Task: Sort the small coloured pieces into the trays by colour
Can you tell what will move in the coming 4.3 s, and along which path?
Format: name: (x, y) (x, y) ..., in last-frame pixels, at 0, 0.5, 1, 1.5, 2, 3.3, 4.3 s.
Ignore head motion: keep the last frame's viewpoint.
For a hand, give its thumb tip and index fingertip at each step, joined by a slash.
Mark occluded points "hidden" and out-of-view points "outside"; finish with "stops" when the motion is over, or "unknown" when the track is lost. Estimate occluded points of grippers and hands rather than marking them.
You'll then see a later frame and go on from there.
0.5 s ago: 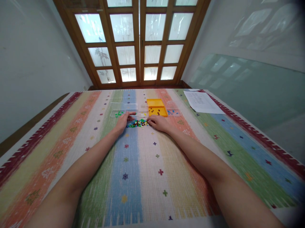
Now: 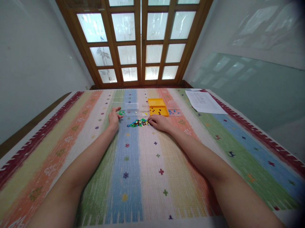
small green piece: hidden hidden hidden (130, 124) (127, 116) (118, 112) hidden

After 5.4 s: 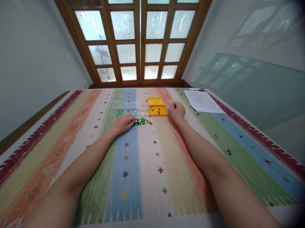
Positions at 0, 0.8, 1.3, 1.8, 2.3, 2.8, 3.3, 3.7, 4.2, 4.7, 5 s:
left hand: (134, 122)/(136, 122) (143, 127)/(143, 129) (142, 126)/(142, 128) (129, 113)/(130, 111) (129, 114)/(130, 109) (141, 125)/(143, 124) (144, 126)/(144, 128) (144, 127)/(144, 128) (140, 125)/(141, 125) (133, 117)/(135, 116) (129, 118)/(133, 111)
right hand: (173, 105)/(172, 108) (160, 110)/(160, 113) (159, 110)/(160, 114) (158, 111)/(159, 114) stops

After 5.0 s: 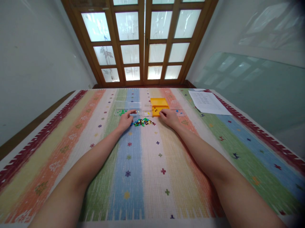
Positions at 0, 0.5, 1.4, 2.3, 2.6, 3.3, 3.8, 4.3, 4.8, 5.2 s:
small green piece: hidden hidden hidden hidden hidden hidden hidden hidden (143, 124) (125, 110)
left hand: (132, 118)/(136, 111) (132, 117)/(135, 110) (136, 118)/(140, 117) (145, 126)/(146, 127) (138, 119)/(140, 119) (131, 112)/(131, 109) (132, 115)/(134, 114) (139, 122)/(141, 123) (143, 126)/(144, 127) (125, 112)/(126, 112)
right hand: (160, 113)/(160, 116) (161, 113)/(161, 116) (155, 119)/(154, 120) (153, 120)/(153, 122) (153, 120)/(153, 122) (153, 120)/(153, 122) (148, 122)/(147, 123) (147, 123)/(145, 124) (152, 118)/(150, 119) (152, 119)/(150, 120)

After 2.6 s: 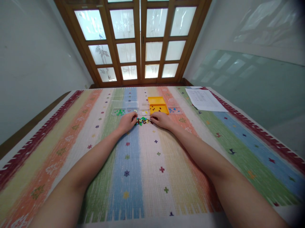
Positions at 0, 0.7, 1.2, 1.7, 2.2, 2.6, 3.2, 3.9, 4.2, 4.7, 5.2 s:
small green piece: hidden hidden hidden hidden (141, 124) (122, 110) (118, 111) hidden hidden hidden hidden
small green piece: hidden hidden hidden hidden hidden hidden hidden hidden (134, 125) (133, 125) (126, 113)
left hand: (136, 119)/(137, 119) (128, 112)/(129, 108) (129, 114)/(132, 114) (137, 121)/(138, 122) (141, 125)/(142, 126) (122, 112)/(123, 112) (119, 111)/(120, 111) (133, 126)/(134, 126) (133, 127)/(134, 127) (132, 126)/(133, 127) (126, 115)/(126, 114)
right hand: (151, 119)/(151, 121) (151, 119)/(151, 121) (145, 121)/(144, 122) (144, 122)/(143, 123) (149, 117)/(147, 118) stops

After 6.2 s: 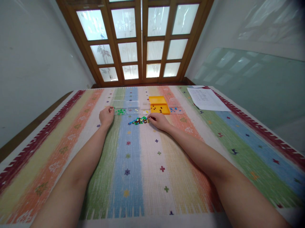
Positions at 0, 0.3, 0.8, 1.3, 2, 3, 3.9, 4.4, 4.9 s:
small green piece: hidden hidden hidden hidden (135, 121) (117, 109) hidden hidden hidden
left hand: (113, 109)/(113, 108) (113, 109)/(113, 109) (129, 117)/(130, 116) (133, 124)/(137, 123) (135, 122)/(136, 122) (116, 110)/(117, 109) (118, 111)/(119, 110) (131, 123)/(133, 123) (132, 122)/(134, 122)

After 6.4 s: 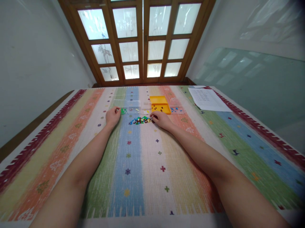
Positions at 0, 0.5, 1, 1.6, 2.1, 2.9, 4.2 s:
left hand: (120, 110)/(120, 110) (127, 114)/(128, 114) (133, 123)/(134, 123) (130, 122)/(133, 122) (130, 121)/(131, 122) (131, 121)/(134, 122) (140, 116)/(142, 117)

